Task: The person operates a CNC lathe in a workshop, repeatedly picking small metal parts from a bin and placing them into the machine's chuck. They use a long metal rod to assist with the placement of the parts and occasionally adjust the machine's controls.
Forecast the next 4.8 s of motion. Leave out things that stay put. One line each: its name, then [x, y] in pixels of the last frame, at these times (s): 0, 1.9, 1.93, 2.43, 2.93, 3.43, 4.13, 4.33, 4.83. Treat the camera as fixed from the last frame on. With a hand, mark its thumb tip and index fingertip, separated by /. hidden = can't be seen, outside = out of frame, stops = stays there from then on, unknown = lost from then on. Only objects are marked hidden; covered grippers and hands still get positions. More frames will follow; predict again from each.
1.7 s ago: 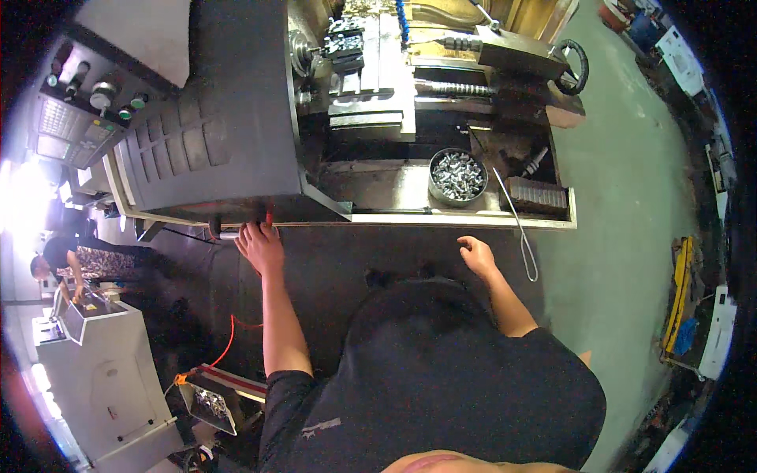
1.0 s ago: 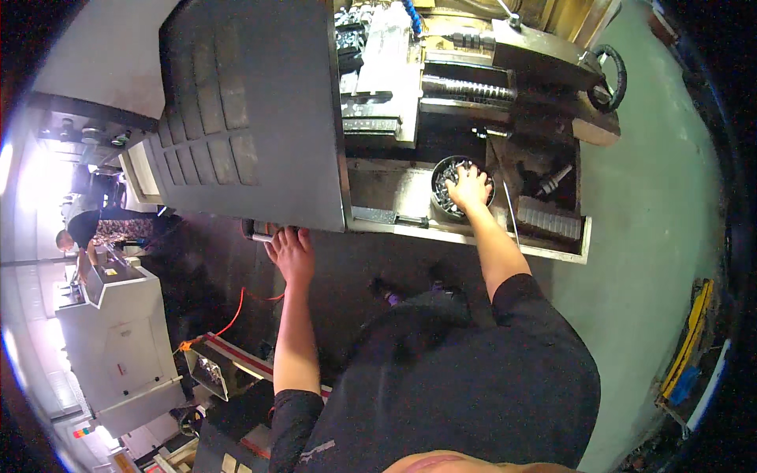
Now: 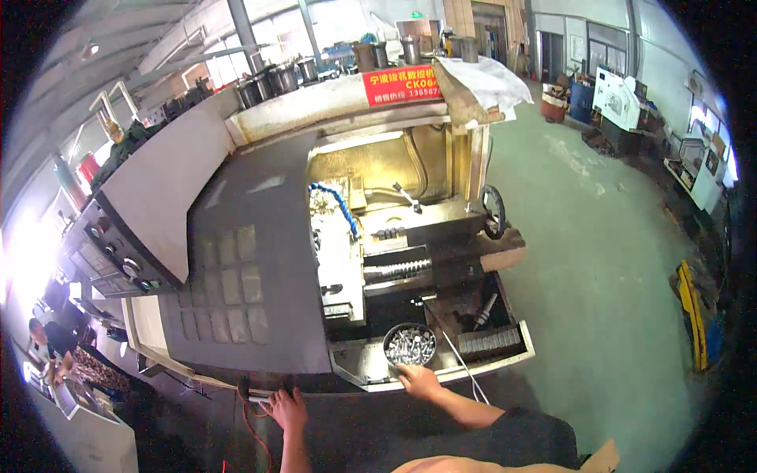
left hand: [294, 390]/[282, 393] outside outside outside outside outside outside outside outside
right hand: [400, 377]/[397, 365] [234, 449]/[230, 451] [231, 452]/[228, 454] outside outside outside stops

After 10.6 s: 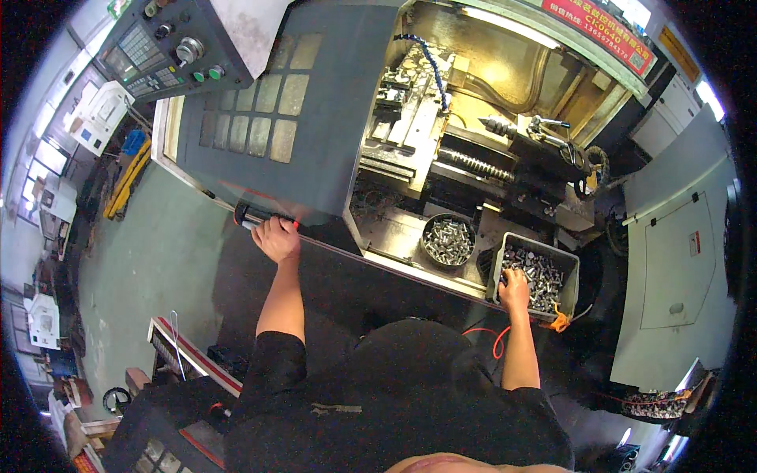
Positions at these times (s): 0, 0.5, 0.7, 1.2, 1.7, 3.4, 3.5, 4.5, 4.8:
small metal part: hidden hidden hidden hidden hidden [529, 277] [529, 277] [515, 270] hidden
right hand: [502, 283]/[505, 272] [502, 282]/[505, 273] [501, 282]/[505, 274] [500, 284]/[503, 273] [496, 282]/[500, 273] [536, 271]/[533, 264] [537, 272]/[534, 264] [513, 276]/[518, 267] [552, 327]/[560, 321]

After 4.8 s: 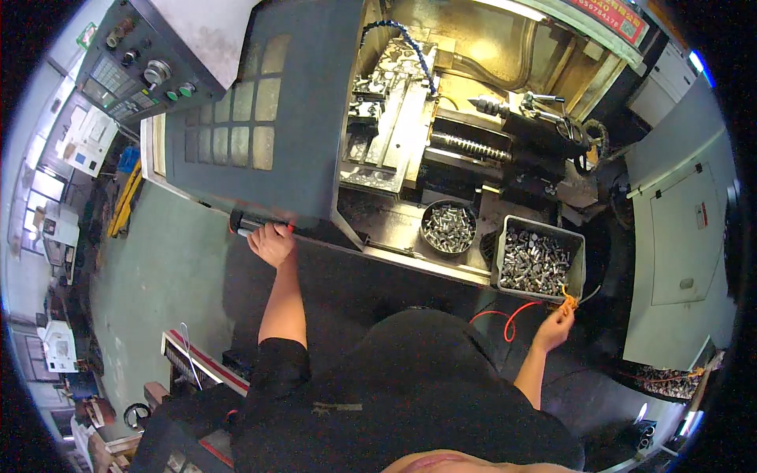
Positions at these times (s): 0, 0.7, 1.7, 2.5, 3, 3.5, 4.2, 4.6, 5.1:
dark gray sliding lathe door with grid window: [276, 118] [276, 118] [276, 118] [276, 118] [276, 118] [304, 121] [274, 123] [266, 122] [289, 130]
orange air blow gun with long metal nozzle: [569, 304] [563, 251] [348, 188] [467, 229] [478, 255] [446, 283] [397, 267] [397, 248] [452, 282]
left hand: [275, 224]/[272, 226] [270, 221]/[267, 224] [265, 217]/[263, 220] [298, 231]/[293, 233] [319, 236]/[314, 239] [309, 235]/[304, 236] [276, 224]/[272, 226] [270, 219]/[267, 222] [281, 226]/[279, 228]
right hand: [560, 310]/[569, 304] [561, 249]/[568, 237] [354, 190]/[365, 185] [455, 229]/[466, 216] [466, 256]/[475, 245] [442, 294]/[447, 280] [404, 271]/[410, 264] [401, 258]/[404, 251] [450, 294]/[457, 280]

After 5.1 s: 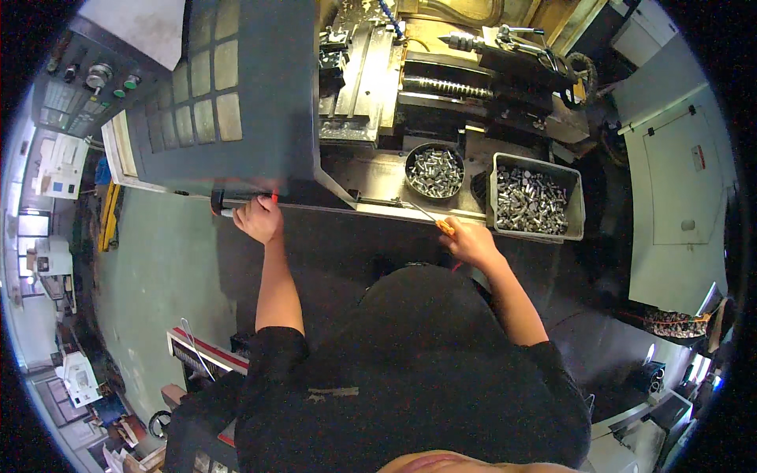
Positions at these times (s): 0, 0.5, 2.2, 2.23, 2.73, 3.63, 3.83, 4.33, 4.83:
dark gray sliding lathe door with grid window: [245, 95] [257, 70] stops
orange air blow gun with long metal nozzle: [445, 227] [495, 212] [574, 244] stops
small metal part: hidden hidden [521, 194] [514, 189] [496, 182] [500, 182] [511, 178] [515, 192] [508, 195]
left hand: [260, 196]/[258, 200] [278, 198]/[275, 201] [256, 198]/[251, 200] [254, 198]/[249, 199] [247, 197]/[242, 200] [255, 185]/[251, 190] [246, 201]/[243, 207] [254, 200]/[252, 203] [254, 198]/[252, 200]
right hand: [444, 240]/[450, 225] [491, 223]/[502, 216] [522, 201]/[523, 191] [513, 194]/[513, 186] [494, 191]/[494, 186] [500, 188]/[499, 182] [509, 183]/[509, 177] [514, 188]/[510, 189] [508, 197]/[511, 192]

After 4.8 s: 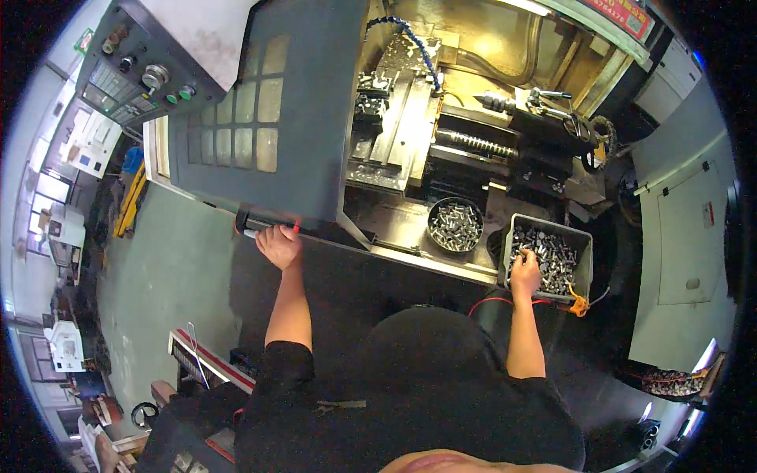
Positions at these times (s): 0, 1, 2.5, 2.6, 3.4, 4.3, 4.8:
dark gray sliding lathe door with grid window: [280, 118] [280, 118] [280, 118] [280, 118] [281, 131] [242, 147] [245, 157]
small metal part: [522, 254] [522, 254] [522, 252] [521, 251] [532, 250] [413, 168] [360, 86]
left hand: [282, 225]/[279, 227] [280, 225]/[278, 226] [280, 225]/[279, 227] [280, 225]/[279, 227] [284, 223]/[281, 226] [246, 220]/[242, 220] [220, 230]/[219, 229]
right hand: [521, 256]/[524, 251] [521, 254]/[524, 250] [519, 254]/[523, 251] [520, 254]/[524, 251] [527, 251]/[531, 251] [414, 173]/[418, 166] [359, 86]/[362, 87]

